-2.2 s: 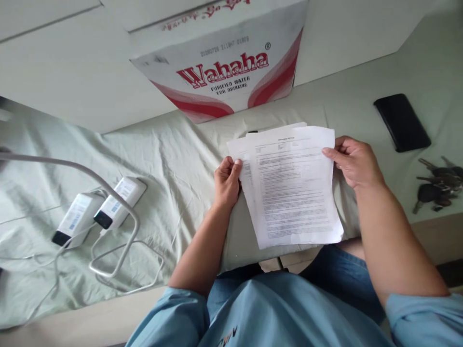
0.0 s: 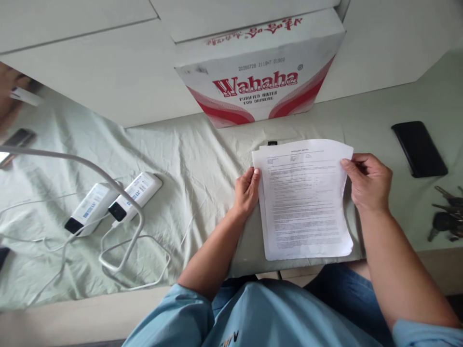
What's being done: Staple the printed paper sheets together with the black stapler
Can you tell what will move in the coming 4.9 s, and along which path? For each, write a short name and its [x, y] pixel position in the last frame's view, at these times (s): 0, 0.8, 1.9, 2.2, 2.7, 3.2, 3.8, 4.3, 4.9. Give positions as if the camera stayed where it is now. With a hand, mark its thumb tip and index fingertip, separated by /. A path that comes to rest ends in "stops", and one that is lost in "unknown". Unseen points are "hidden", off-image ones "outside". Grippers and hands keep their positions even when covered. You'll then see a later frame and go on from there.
stack of printed paper sheets: [304, 200] [300, 201] [297, 201] [297, 201] [291, 204] [290, 212] [293, 213] [296, 211] [304, 210]
left hand: [260, 168]/[252, 186] [259, 169]/[255, 185] [261, 169]/[253, 184] [260, 168]/[252, 185] [265, 175]/[260, 168] [271, 181]/[269, 181] [273, 183]/[272, 181] [268, 175]/[268, 187] [274, 181]/[269, 190]
right hand: [338, 160]/[344, 161] [331, 162]/[337, 166] [328, 159]/[333, 155] [323, 164]/[330, 150] [320, 170]/[324, 174] [325, 168]/[328, 161] [325, 164]/[329, 168] [322, 171]/[322, 176] [326, 166]/[329, 173]

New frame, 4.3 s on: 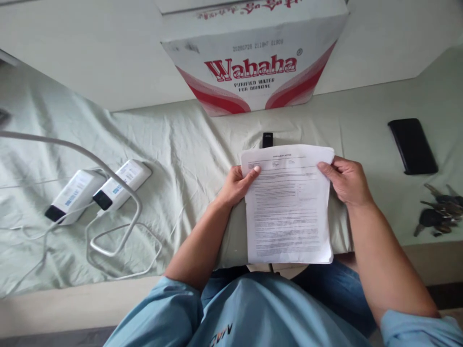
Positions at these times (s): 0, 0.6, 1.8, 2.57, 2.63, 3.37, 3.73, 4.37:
stack of printed paper sheets: [288, 204] [296, 204] [302, 204] [300, 204] [299, 204] [300, 204] [300, 204] [301, 214]
left hand: [261, 167]/[261, 180] [267, 174]/[263, 184] [251, 164]/[259, 162] [255, 161]/[249, 169] [255, 160]/[249, 168] [252, 159]/[248, 165] [253, 158]/[249, 160] [258, 167]/[261, 171]
right hand: [316, 165]/[317, 171] [321, 161]/[323, 168] [324, 159]/[327, 166] [324, 159]/[327, 167] [324, 159]/[327, 167] [323, 159]/[329, 167] [323, 160]/[328, 167] [317, 167]/[321, 176]

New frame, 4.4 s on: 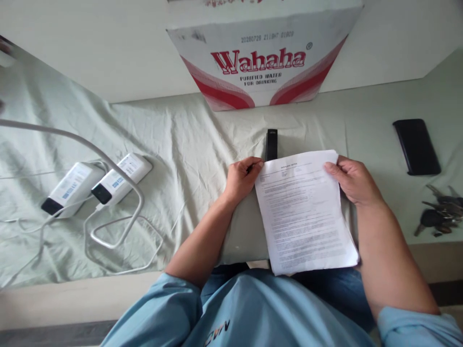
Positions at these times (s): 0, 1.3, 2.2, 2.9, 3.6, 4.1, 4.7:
stack of printed paper sheets: [304, 212] [313, 211] [315, 211] [316, 224] [297, 193] stops
black stapler: [271, 146] [271, 146] [276, 144] [272, 132] stops
left hand: [261, 164]/[264, 168] [263, 164]/[269, 161] [274, 164]/[283, 156] [260, 154]/[261, 147] [263, 157]/[263, 159] [253, 150]/[261, 159] [253, 152]/[257, 158]
right hand: [321, 166]/[324, 175] [328, 168]/[331, 172] [328, 168]/[333, 173] [334, 183]/[332, 184] [327, 160]/[331, 154] [334, 155]/[336, 158] [332, 155]/[333, 158]

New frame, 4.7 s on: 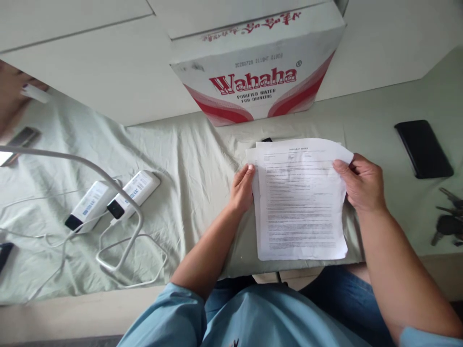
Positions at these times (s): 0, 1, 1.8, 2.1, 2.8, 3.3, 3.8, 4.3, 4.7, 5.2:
stack of printed paper sheets: [301, 200] [298, 201] [296, 203] [297, 204] [296, 207] [297, 206] [297, 208] [296, 209] [299, 208] [312, 216]
left hand: [253, 163]/[257, 168] [252, 166]/[259, 168] [255, 167]/[264, 169] [257, 167]/[266, 168] [259, 167]/[266, 172] [265, 168]/[265, 179] [264, 170]/[268, 179] [261, 171]/[268, 178] [263, 169]/[263, 183] [264, 166]/[262, 177]
right hand: [332, 161]/[334, 164] [330, 162]/[332, 166] [338, 155]/[342, 149] [331, 157]/[337, 157] [327, 156]/[335, 154] [335, 153]/[339, 154] [334, 153]/[339, 154] [335, 158]/[333, 153] [335, 160]/[343, 169] [334, 163]/[336, 172]

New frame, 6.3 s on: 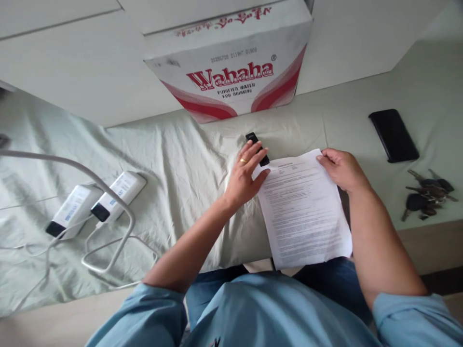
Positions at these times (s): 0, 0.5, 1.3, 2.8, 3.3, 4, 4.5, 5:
stack of printed paper sheets: [302, 209] [301, 208] [304, 214] [292, 196] [291, 197] stops
black stapler: [258, 148] [255, 151] [244, 142] stops
left hand: [262, 168]/[267, 153] [257, 168]/[264, 157] [238, 162]/[244, 156] [246, 163]/[245, 173] [245, 163]/[245, 175] [243, 163]/[241, 174] [242, 164]/[241, 175] [241, 162]/[236, 179]
right hand: [312, 156]/[323, 167] [312, 157]/[322, 166] [313, 165]/[321, 174] [318, 151]/[324, 147] [314, 152]/[321, 148] [319, 148]/[325, 148] [314, 151]/[320, 150] [314, 151]/[319, 149]

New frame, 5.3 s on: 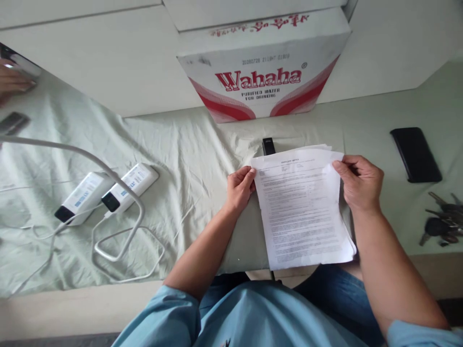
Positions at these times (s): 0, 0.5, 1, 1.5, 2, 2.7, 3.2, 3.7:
stack of printed paper sheets: [302, 206] [298, 206] [307, 217] [313, 222] [311, 216] [307, 210] [312, 221] [301, 207]
left hand: [260, 167]/[252, 182] [262, 166]/[250, 183] [266, 171]/[257, 185] [262, 176]/[262, 184] [261, 171]/[264, 166] [262, 167]/[272, 156] [258, 168]/[270, 159] [263, 170]/[257, 181]
right hand: [330, 163]/[335, 161] [325, 160]/[332, 153] [326, 174]/[330, 173] [322, 177]/[334, 182] [321, 171]/[332, 175] [323, 167]/[330, 171] [323, 177]/[330, 182] [324, 163]/[328, 168]

